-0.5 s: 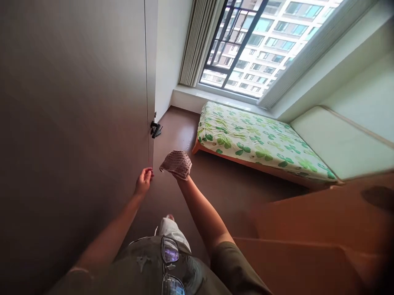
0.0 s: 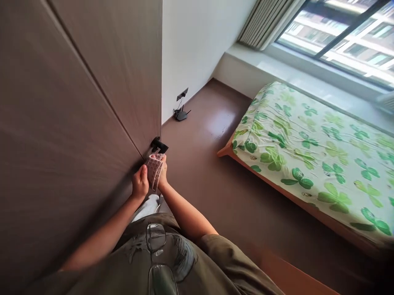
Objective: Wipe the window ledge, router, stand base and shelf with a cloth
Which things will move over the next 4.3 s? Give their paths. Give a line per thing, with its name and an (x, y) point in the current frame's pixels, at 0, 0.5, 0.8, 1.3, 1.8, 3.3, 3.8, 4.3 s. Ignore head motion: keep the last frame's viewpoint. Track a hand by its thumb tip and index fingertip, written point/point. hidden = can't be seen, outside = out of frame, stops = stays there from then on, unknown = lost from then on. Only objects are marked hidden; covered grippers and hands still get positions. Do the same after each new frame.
pinkish waffle-textured cloth: (155, 169) (158, 162) (160, 157) (162, 149) (164, 149) hidden hidden hidden
left hand: (146, 164)/(153, 162) (151, 174)/(152, 171) (151, 175)/(152, 174) (152, 174)/(153, 168) (152, 173)/(153, 167) (223, 77)/(220, 81) (242, 57)/(239, 62) (241, 40)/(240, 44)

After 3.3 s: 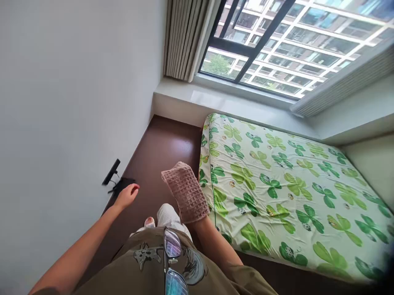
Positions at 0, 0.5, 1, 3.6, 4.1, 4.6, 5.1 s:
pinkish waffle-textured cloth: hidden hidden hidden (169, 84) (196, 96) (171, 92) (175, 98)
left hand: (138, 190)/(139, 191) (165, 126)/(165, 129) (163, 90)/(164, 93) unknown

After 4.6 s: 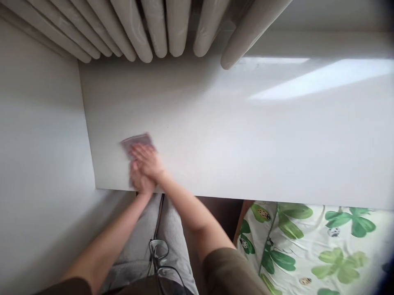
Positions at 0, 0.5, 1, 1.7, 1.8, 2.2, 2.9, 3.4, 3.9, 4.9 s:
pinkish waffle-textured cloth: (139, 156) (159, 167) (216, 168) (183, 134) (223, 114) (292, 160) (277, 52) outside (305, 113) (299, 157)
left hand: (162, 168)/(156, 157) (153, 182)/(151, 170) (210, 184)/(209, 172) (191, 153)/(185, 136) (222, 137)/(215, 121) (270, 170)/(280, 159) (276, 73)/(264, 57) outside (305, 142)/(302, 122) (289, 180)/(283, 164)
right hand: (139, 162)/(134, 151) (150, 170)/(154, 158) (216, 173)/(215, 160) (183, 142)/(175, 129) (224, 121)/(220, 106) (291, 158)/(302, 147) (284, 45)/(268, 36) outside unknown

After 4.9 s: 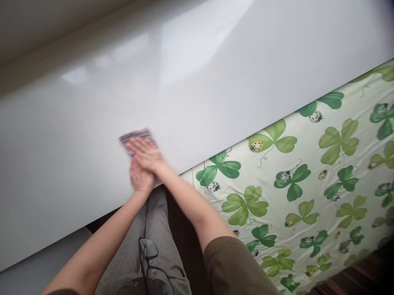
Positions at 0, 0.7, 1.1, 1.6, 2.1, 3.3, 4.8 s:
pinkish waffle-textured cloth: (139, 150) (150, 159) (253, 110) (296, 88) (260, 112) (274, 14) (197, 12)
left hand: (152, 169)/(142, 158) (158, 177)/(149, 166) (251, 126)/(246, 113) (286, 108)/(283, 92) (252, 132)/(249, 119) (270, 35)/(265, 21) (210, 27)/(191, 13)
right hand: (138, 157)/(130, 146) (148, 165)/(142, 153) (249, 108)/(247, 96) (293, 85)/(293, 72) (253, 112)/(254, 99) (270, 10)/outside (193, 3)/outside

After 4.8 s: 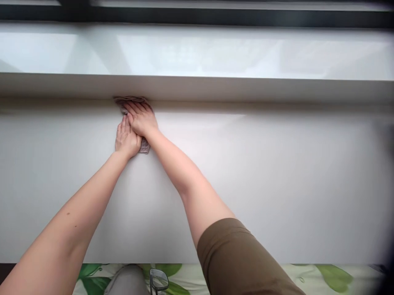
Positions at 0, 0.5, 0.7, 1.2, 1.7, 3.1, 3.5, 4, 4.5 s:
pinkish waffle-textured cloth: (135, 119) (308, 163) (291, 168) (112, 170) (282, 194) (313, 225) (286, 222) (252, 159) (309, 205)
left hand: (141, 133)/(132, 117) (303, 173)/(303, 157) (285, 177)/(288, 163) (120, 190)/(107, 173) (268, 209)/(265, 191) (306, 246)/(300, 224) (277, 242)/(268, 220) (252, 181)/(242, 163) (293, 220)/(292, 202)
right hand: (128, 115)/(125, 105) (301, 153)/(307, 143) (285, 158)/(294, 148) (105, 175)/(102, 159) (268, 187)/(270, 172) (309, 226)/(303, 208) (283, 222)/(283, 204) (253, 164)/(247, 149) (295, 199)/(299, 185)

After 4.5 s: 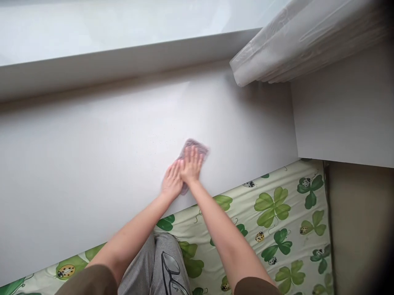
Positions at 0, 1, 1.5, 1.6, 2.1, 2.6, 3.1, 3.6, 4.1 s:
pinkish waffle-textured cloth: (190, 161) (140, 94) (243, 93) (252, 90) (271, 88) (287, 146) (247, 162) (249, 164) (294, 143)
left hand: (180, 177)/(181, 163) (151, 111)/(134, 95) (252, 81)/(245, 75) (257, 80)/(252, 74) (272, 93)/(271, 80) (276, 154)/(281, 142) (238, 165)/(239, 155) (240, 152)/(238, 151) (291, 132)/(284, 133)
right hand: (180, 160)/(184, 147) (134, 91)/(123, 85) unknown

